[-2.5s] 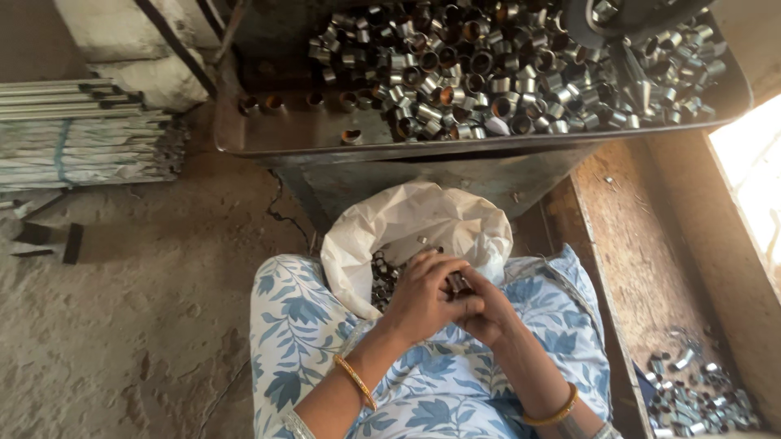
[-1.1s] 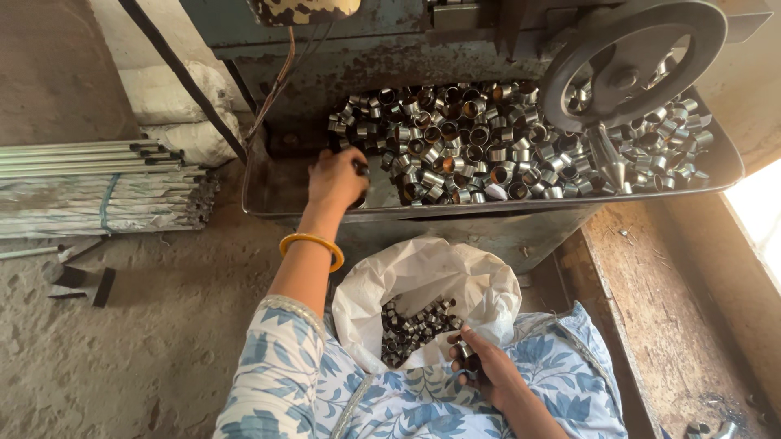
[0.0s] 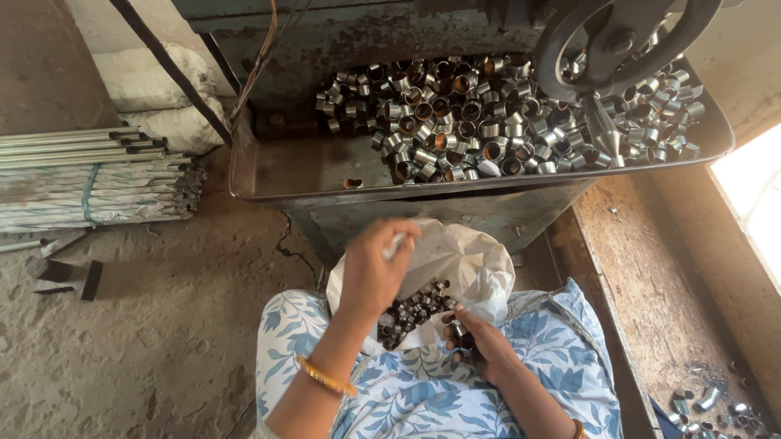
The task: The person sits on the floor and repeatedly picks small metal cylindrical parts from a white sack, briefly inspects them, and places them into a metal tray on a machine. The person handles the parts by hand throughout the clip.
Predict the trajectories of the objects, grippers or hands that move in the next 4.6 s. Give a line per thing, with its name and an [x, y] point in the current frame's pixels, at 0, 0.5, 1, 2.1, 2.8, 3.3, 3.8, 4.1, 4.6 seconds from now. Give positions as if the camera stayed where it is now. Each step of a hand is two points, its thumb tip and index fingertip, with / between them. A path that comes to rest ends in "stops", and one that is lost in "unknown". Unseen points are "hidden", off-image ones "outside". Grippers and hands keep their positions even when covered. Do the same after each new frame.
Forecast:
handful of steel rings: [459, 333] [462, 334] [463, 335] [455, 335] [447, 315] [446, 299] [436, 296] hidden hidden
handful of steel rings: hidden [395, 145] [355, 148] [418, 316] [381, 316] [388, 321] [391, 322] [401, 317] [417, 305]
single steel ring: hidden hidden hidden hidden hidden hidden hidden [458, 297] [478, 298]
left hand: [411, 245]/[414, 235] [424, 176]/[403, 144] [376, 141]/[370, 131] [440, 304]/[446, 297] [383, 300]/[389, 286] [390, 311]/[396, 292] [386, 312]/[395, 287] [386, 306]/[402, 284] [427, 310]/[433, 285]
right hand: [458, 306]/[446, 321] [462, 307]/[451, 321] [462, 306]/[451, 321] [465, 298]/[440, 305] [458, 297]/[438, 288] [462, 270]/[441, 272] [458, 276]/[446, 274] [466, 286]/[451, 289] [489, 293]/[474, 296]

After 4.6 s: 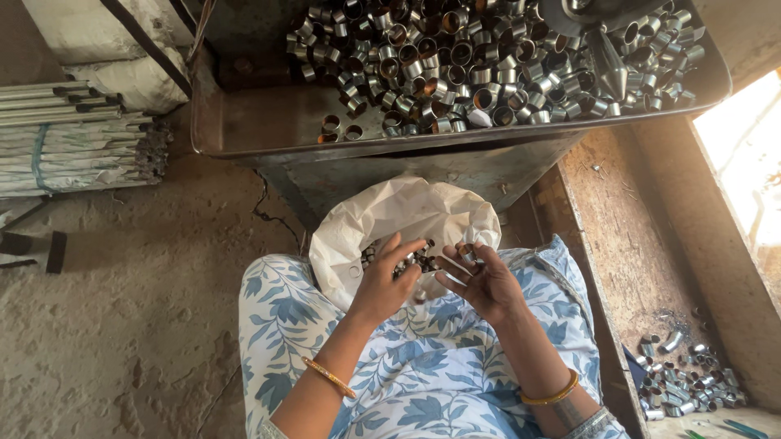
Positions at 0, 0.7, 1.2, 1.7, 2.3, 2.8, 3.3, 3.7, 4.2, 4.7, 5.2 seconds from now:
single steel ring: [467, 251] [531, 244] [504, 243] [475, 243] [468, 253] [462, 261] [520, 257] [581, 254] [537, 275] [557, 285] [542, 285]
handful of steel rings: [337, 129] [353, 86] [340, 99] [389, 216] [407, 254] [405, 255] hidden hidden hidden hidden hidden
left hand: [417, 264]/[422, 239] [386, 128]/[367, 79] [335, 70]/[328, 64] [372, 205]/[379, 181] [394, 236]/[406, 222] [407, 249]/[406, 229] [412, 253]/[418, 239] [524, 296]/[523, 283] [509, 291]/[519, 284] [493, 279]/[499, 290] [631, 259]/[620, 257]
right hand: [479, 246]/[463, 249] [547, 237]/[523, 237] [517, 235]/[497, 234] [487, 235]/[470, 236] [409, 261]/[413, 221] [444, 266]/[448, 255] [698, 242]/[716, 240] [604, 247]/[573, 238] [561, 265]/[526, 255] [583, 274]/[541, 261] [589, 303]/[562, 290]

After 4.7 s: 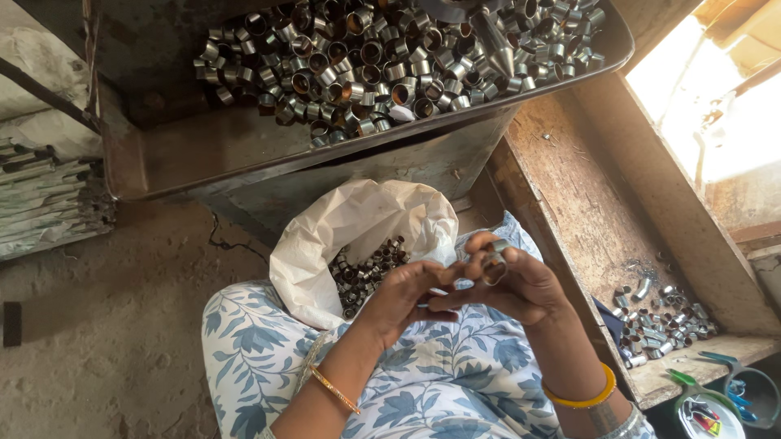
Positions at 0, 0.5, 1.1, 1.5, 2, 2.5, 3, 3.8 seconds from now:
single steel ring: [493, 267] [487, 268] [482, 270] [479, 271] [452, 271] [434, 287] [447, 290] hidden
handful of steel rings: hidden hidden hidden [287, 107] [214, 115] [316, 221] [344, 257] [363, 283]
left hand: [438, 271]/[449, 281] [559, 230]/[550, 229] [417, 114]/[403, 98] [322, 138]/[304, 114] [176, 96]/[194, 90] [313, 251]/[310, 194] [342, 275]/[351, 227] [360, 300]/[368, 279]
right hand: [514, 253]/[476, 246] [537, 277]/[512, 268] [487, 270]/[475, 259] [484, 269]/[472, 260] [461, 259]/[443, 254] [436, 270]/[422, 268] [449, 271]/[434, 268] [740, 51]/[708, 43]

